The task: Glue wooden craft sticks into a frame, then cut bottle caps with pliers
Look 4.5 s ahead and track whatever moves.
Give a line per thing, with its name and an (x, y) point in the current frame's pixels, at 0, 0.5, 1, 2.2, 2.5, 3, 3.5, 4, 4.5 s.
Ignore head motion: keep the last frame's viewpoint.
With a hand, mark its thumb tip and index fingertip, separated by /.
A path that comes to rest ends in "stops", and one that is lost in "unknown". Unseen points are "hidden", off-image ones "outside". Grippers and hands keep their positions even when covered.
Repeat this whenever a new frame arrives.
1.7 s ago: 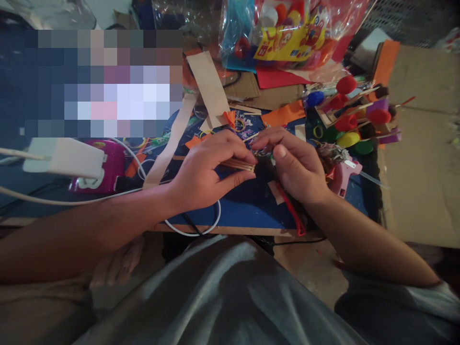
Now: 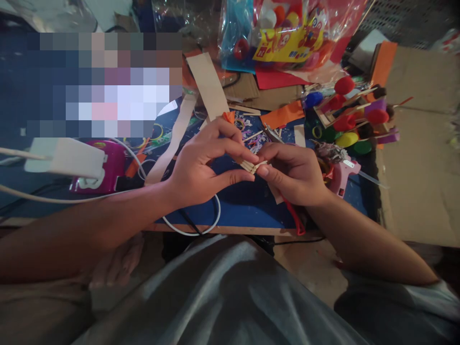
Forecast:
wooden stick panel: (244, 165) (239, 167) (237, 176) (239, 177) (244, 172) (236, 159) (236, 163) stops
wooden stick panel: (260, 166) (258, 172) (256, 179) (259, 178) (266, 172) (268, 165) (263, 163) (258, 162) (254, 164)
left hand: (257, 181)/(258, 161) (249, 185)/(264, 147) (251, 191)/(265, 173) (252, 189)/(263, 181) (257, 186)/(256, 176) (256, 169)/(254, 158) (258, 175)/(259, 164) (257, 169)/(255, 160) (257, 175)/(256, 164)
right hand: (250, 177)/(253, 172) (246, 183)/(245, 175) (246, 194)/(244, 182) (246, 191)/(246, 189) (252, 182)/(251, 179) (258, 173)/(264, 165) (254, 173)/(260, 165) (250, 175)/(259, 163) (250, 175)/(252, 161)

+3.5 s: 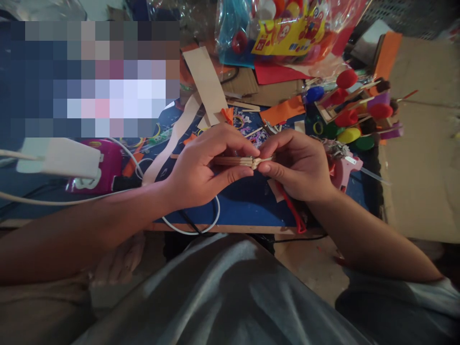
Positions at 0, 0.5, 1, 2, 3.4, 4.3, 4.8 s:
wooden stick panel: (234, 161) (233, 157) (232, 161) (240, 174) (232, 157) (225, 147) (229, 153)
wooden stick panel: (263, 161) (258, 159) (253, 161) hidden (239, 177) hidden hidden
pink hot glue gun: (344, 162) (344, 162) (344, 162) (344, 162) (417, 154) (308, 118) (304, 119)
left hand: (258, 173)/(258, 161) (256, 167)/(254, 158) (257, 174)/(255, 161) (247, 177)/(250, 180) (249, 166)/(248, 162) (243, 150)/(232, 152) (248, 156)/(247, 158)
right hand: (253, 172)/(259, 162) (250, 173)/(258, 161) (249, 173)/(251, 158) (281, 192)/(289, 182) (381, 187)/(368, 179) (282, 156)/(280, 136) (280, 156)/(277, 138)

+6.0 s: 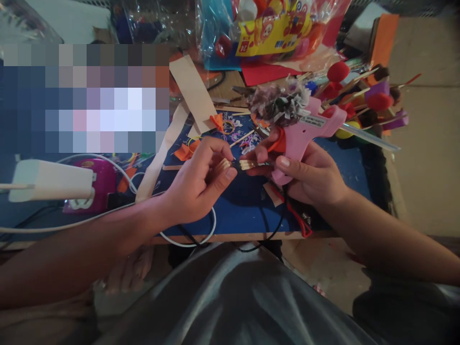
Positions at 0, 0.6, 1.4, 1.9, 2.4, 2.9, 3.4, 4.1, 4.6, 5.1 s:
wooden stick panel: (221, 167) (227, 170) (223, 171) (221, 171) (221, 171) (216, 171) (218, 171) (219, 172) (230, 178) (238, 184)
pink hot glue gun: (298, 126) (295, 129) (292, 140) (294, 141) (295, 145) (294, 147) (294, 148) (296, 149) (295, 146) (298, 141)
left hand: (237, 171)/(230, 164) (243, 178)/(246, 163) (241, 177)/(245, 166) (241, 176)/(247, 163) (241, 178)/(245, 164) (245, 183)/(241, 164) (244, 181)/(239, 170) (245, 186)/(237, 170) (246, 192)/(251, 181) (249, 199)/(260, 187)
right hand: (274, 160)/(269, 143) (267, 164)/(263, 150) (264, 179)/(255, 167) (265, 174)/(256, 162) (265, 180)/(255, 173) (262, 182)/(254, 169) (263, 181)/(255, 171) (265, 185)/(257, 171) (267, 183)/(261, 168) (273, 180)/(266, 166)

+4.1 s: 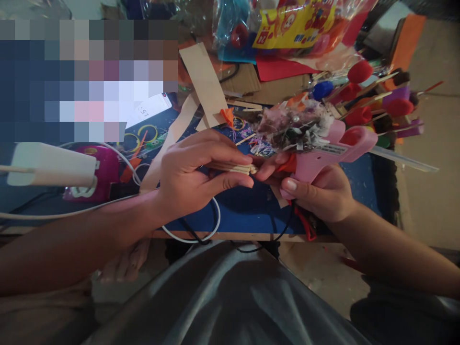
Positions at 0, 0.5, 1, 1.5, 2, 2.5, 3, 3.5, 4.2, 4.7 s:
wooden stick panel: (233, 168) (244, 175) (251, 182) (251, 182) (245, 174) (243, 172) (245, 168) (246, 159) (242, 156) (240, 173)
wooden stick panel: hidden hidden hidden hidden (264, 178) (268, 171) (269, 170) (270, 168) (268, 170) (267, 173)
pink hot glue gun: (320, 149) (319, 145) (324, 141) (322, 139) (313, 135) (332, 127) (332, 124) (331, 125) (324, 126) (322, 127)
left hand: (260, 184)/(252, 167) (260, 191)/(266, 180) (261, 198)/(275, 187) (262, 194)/(274, 184) (260, 192)/(267, 173) (255, 187)/(268, 162) (255, 185)/(263, 159) (256, 169)/(266, 161) (250, 173)/(250, 157) (254, 191)/(256, 173)
right hand: (280, 185)/(274, 170) (284, 183)/(279, 167) (292, 180)/(283, 165) (295, 180)/(281, 164) (270, 186)/(273, 161) (280, 174)/(291, 148) (283, 166)/(293, 147) (281, 164)/(292, 145) (276, 168)/(289, 147) (274, 167)/(287, 149)

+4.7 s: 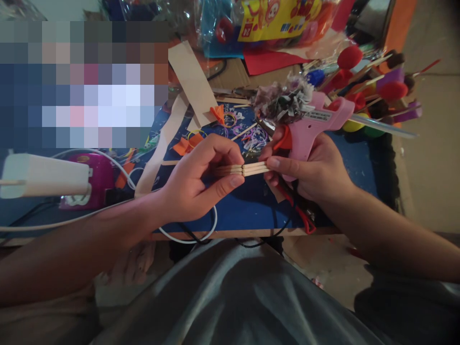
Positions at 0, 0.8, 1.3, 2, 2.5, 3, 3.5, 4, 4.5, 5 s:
wooden stick panel: (229, 171) (235, 166) (230, 164) (227, 163) (233, 165) (235, 166) (237, 165) (239, 166) (237, 164) (235, 162)
pink hot glue gun: (306, 118) (313, 120) (318, 118) (309, 118) (308, 120) (313, 120) (317, 119) (316, 120) (313, 120) (310, 119)
left hand: (245, 188)/(243, 170) (242, 179)/(243, 162) (243, 172)/(232, 163) (241, 170)/(243, 160) (246, 178)/(249, 165) (246, 176)/(251, 164) (244, 172)/(251, 161) (245, 172)/(251, 164) (244, 171)/(251, 161) (244, 169)/(247, 159)

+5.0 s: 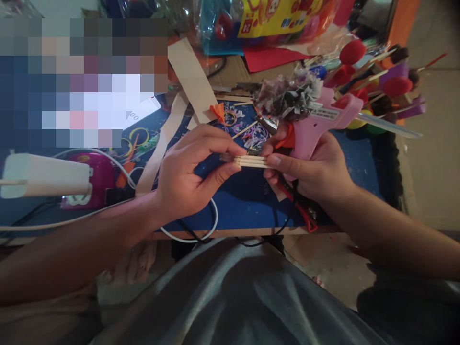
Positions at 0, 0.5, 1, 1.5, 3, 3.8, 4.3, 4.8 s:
wooden stick panel: (236, 160) (212, 132) (218, 136) stops
wooden stick panel: (254, 161) (254, 190) (247, 197) stops
pink hot glue gun: (311, 116) (305, 132) (297, 140) (298, 143) (299, 142) (301, 142) stops
left hand: (244, 167)/(247, 158) (208, 122)/(209, 116) (222, 145)/(219, 123) (223, 150)/(221, 126) (226, 156)/(222, 133) stops
right hand: (262, 161)/(278, 142) (259, 183)/(275, 160) (253, 189)/(272, 172) (250, 193)/(275, 174) (250, 194)/(278, 174) (250, 187)/(278, 177) stops

